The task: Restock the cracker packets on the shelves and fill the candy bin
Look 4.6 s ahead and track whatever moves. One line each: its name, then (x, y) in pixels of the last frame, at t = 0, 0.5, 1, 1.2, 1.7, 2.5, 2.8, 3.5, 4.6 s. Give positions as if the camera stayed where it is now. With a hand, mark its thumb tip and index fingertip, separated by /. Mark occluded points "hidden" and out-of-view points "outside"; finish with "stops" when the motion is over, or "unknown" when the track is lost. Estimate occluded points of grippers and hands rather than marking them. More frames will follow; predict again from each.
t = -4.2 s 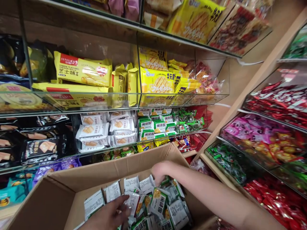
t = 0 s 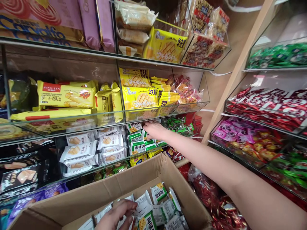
right hand: (148, 138)/(145, 130) (148, 138)/(146, 131) (149, 135)/(143, 126) (148, 135)/(143, 128) (148, 136)/(147, 129) (151, 133)/(147, 124) (165, 140)/(158, 132) (160, 133)/(158, 134) (163, 130)/(157, 127)

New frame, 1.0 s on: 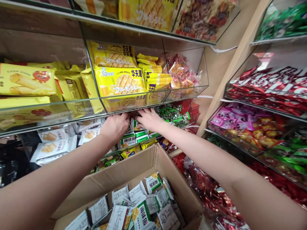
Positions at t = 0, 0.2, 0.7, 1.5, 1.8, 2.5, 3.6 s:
left hand: (126, 120)/(129, 118) (126, 121)/(129, 116) (126, 120)/(130, 112) (137, 127)/(137, 116) (139, 127)/(140, 119) (138, 126)/(135, 123) (138, 127)/(138, 120)
right hand: (139, 127)/(132, 117) (139, 127)/(132, 119) (139, 128)/(137, 121) (141, 125)/(137, 115) (157, 131)/(150, 124) (152, 124)/(150, 125) (155, 121)/(149, 118)

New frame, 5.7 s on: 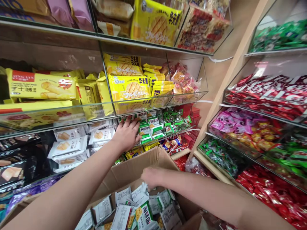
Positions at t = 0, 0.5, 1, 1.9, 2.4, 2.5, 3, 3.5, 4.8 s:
right hand: (150, 192)/(150, 184) (152, 134)/(155, 132) (149, 134)/(152, 133) (152, 123)/(149, 119) (149, 118)/(145, 113) (149, 118)/(145, 113) (159, 120)/(152, 118) (159, 125)/(153, 123) (144, 134)/(145, 130)

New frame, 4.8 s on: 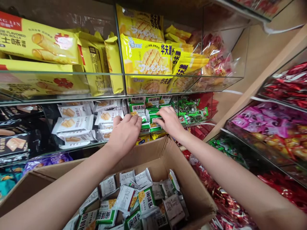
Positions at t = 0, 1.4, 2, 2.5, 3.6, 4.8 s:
green and white cracker packet: (139, 116) (124, 119) (146, 115) (146, 116) hidden hidden
left hand: (137, 126)/(141, 121) (115, 128)/(122, 114) (137, 114)/(143, 114) (139, 117)/(140, 121) (156, 118)/(151, 103) (107, 228)/(114, 227)
right hand: (154, 121)/(155, 116) (143, 109)/(141, 112) (154, 117)/(151, 111) (153, 117)/(156, 114) (165, 102)/(161, 101) (146, 206)/(147, 196)

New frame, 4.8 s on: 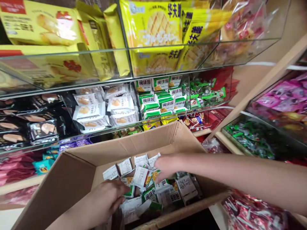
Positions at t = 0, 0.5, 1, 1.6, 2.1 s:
green and white cracker packet: (156, 176) (152, 178) (146, 181) (150, 89) (148, 84)
left hand: (126, 195)/(132, 195) (133, 179)/(138, 166) unknown
right hand: (159, 181)/(160, 174) (153, 184)/(150, 174) (155, 195)/(146, 174) (167, 106)/(163, 96) (162, 91)/(156, 79)

